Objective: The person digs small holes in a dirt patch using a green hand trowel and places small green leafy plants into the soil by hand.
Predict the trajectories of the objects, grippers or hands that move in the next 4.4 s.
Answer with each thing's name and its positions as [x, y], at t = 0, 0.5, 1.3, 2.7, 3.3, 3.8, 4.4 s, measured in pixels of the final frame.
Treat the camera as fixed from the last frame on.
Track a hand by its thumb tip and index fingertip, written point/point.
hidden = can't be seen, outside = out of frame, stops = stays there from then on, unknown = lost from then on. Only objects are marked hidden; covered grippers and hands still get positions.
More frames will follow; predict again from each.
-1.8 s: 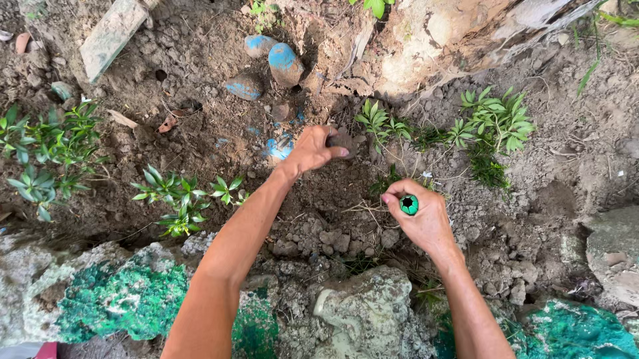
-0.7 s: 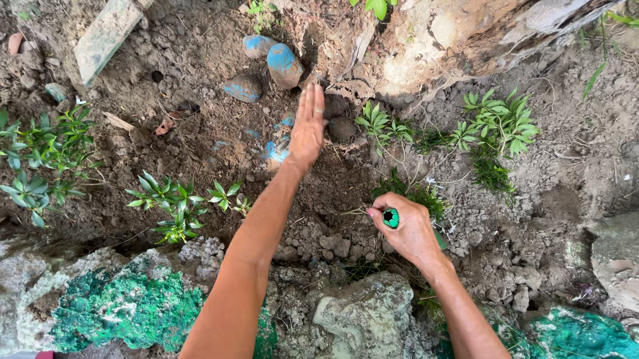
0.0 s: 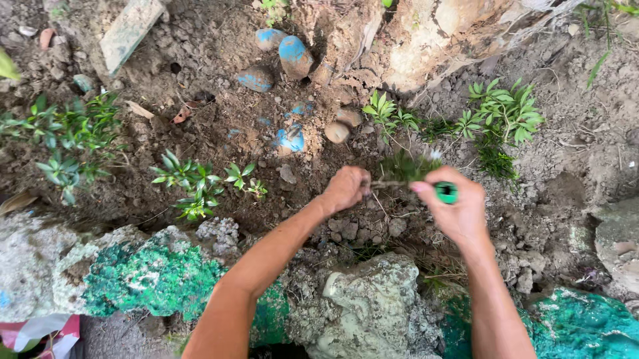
green hand trowel: [445, 193] [358, 213] [386, 197] [339, 224] [350, 203] [354, 203] [344, 208]
leafy seedling with white flower: [404, 170] [297, 105] [267, 122] [282, 120] [288, 129] [270, 128] [257, 128]
left hand: [361, 189]/[363, 188] [325, 162]/[323, 156] [324, 171]/[322, 165] [323, 168]/[322, 162] [329, 178]/[328, 174] [323, 172]/[321, 168] [322, 170]/[316, 169]
right hand: [416, 185]/[425, 186] [369, 193]/[377, 202] [452, 168]/[437, 199] [332, 269]/[339, 273] [365, 186]/[367, 199] [364, 216]/[368, 221] [343, 216]/[348, 222]

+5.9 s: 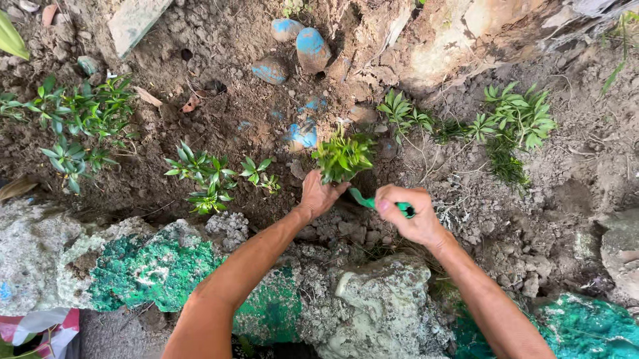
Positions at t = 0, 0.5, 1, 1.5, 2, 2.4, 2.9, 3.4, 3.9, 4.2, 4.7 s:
green hand trowel: [373, 202] [411, 192] [420, 155] [404, 146] [452, 127] [408, 158] [421, 154] [435, 156] [441, 176] [428, 182] [415, 170]
leafy seedling with white flower: [342, 158] [359, 181] [369, 200] [373, 202] [364, 194] [360, 193] [363, 196] [365, 195] [365, 195] [365, 195] [362, 206]
left hand: [346, 186]/[340, 179] [343, 200]/[339, 192] [339, 199]/[341, 198] [332, 193]/[345, 186] [332, 203]/[339, 197] [339, 203]/[344, 195] [336, 200]/[341, 193] [339, 205]/[341, 174] [342, 219]/[332, 165] [339, 209]/[334, 164] [334, 205]/[352, 167]
right hand: [376, 210]/[382, 216] [445, 172]/[440, 190] [498, 134]/[481, 151] [409, 133]/[420, 129] [500, 98]/[494, 105] [447, 119]/[449, 130] [470, 115]/[471, 126] [469, 131]/[475, 134] [493, 143]/[496, 150] [454, 154]/[455, 166] [455, 146]/[458, 153]

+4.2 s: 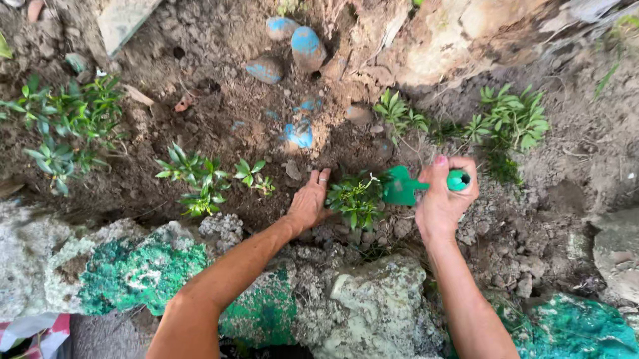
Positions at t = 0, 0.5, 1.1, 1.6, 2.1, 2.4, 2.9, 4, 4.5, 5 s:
green hand trowel: [417, 185] [403, 174] [371, 246] [355, 247] [384, 235] [466, 155] [403, 141] [510, 192] [464, 194] [456, 186]
left hand: [330, 213]/[325, 168] [326, 209]/[343, 171] [333, 195]/[329, 176] [339, 191]/[326, 174] [334, 199]/[330, 174] [323, 211]/[313, 173] [319, 200]/[312, 170] [369, 237]/[370, 228] [369, 233]/[362, 191] [357, 232]/[363, 188]
right hand: [442, 157]/[444, 170] [442, 150]/[445, 156] [392, 299]/[390, 284] [332, 334]/[355, 317] [393, 261]/[402, 249] [562, 124]/[534, 137] [437, 112]/[436, 128] [602, 172]/[574, 192] [521, 172]/[514, 188] [504, 158]/[501, 172]

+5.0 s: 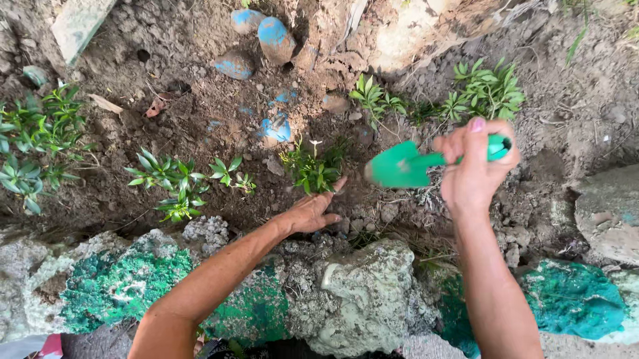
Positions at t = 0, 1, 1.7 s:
green hand trowel: [424, 162] [391, 139] [433, 206]
left hand: [341, 219]/[342, 175] [294, 177]/[309, 150] [315, 202]/[316, 176]
right hand: [467, 128]/[466, 142] [419, 122]/[420, 130] [370, 199]/[373, 181]

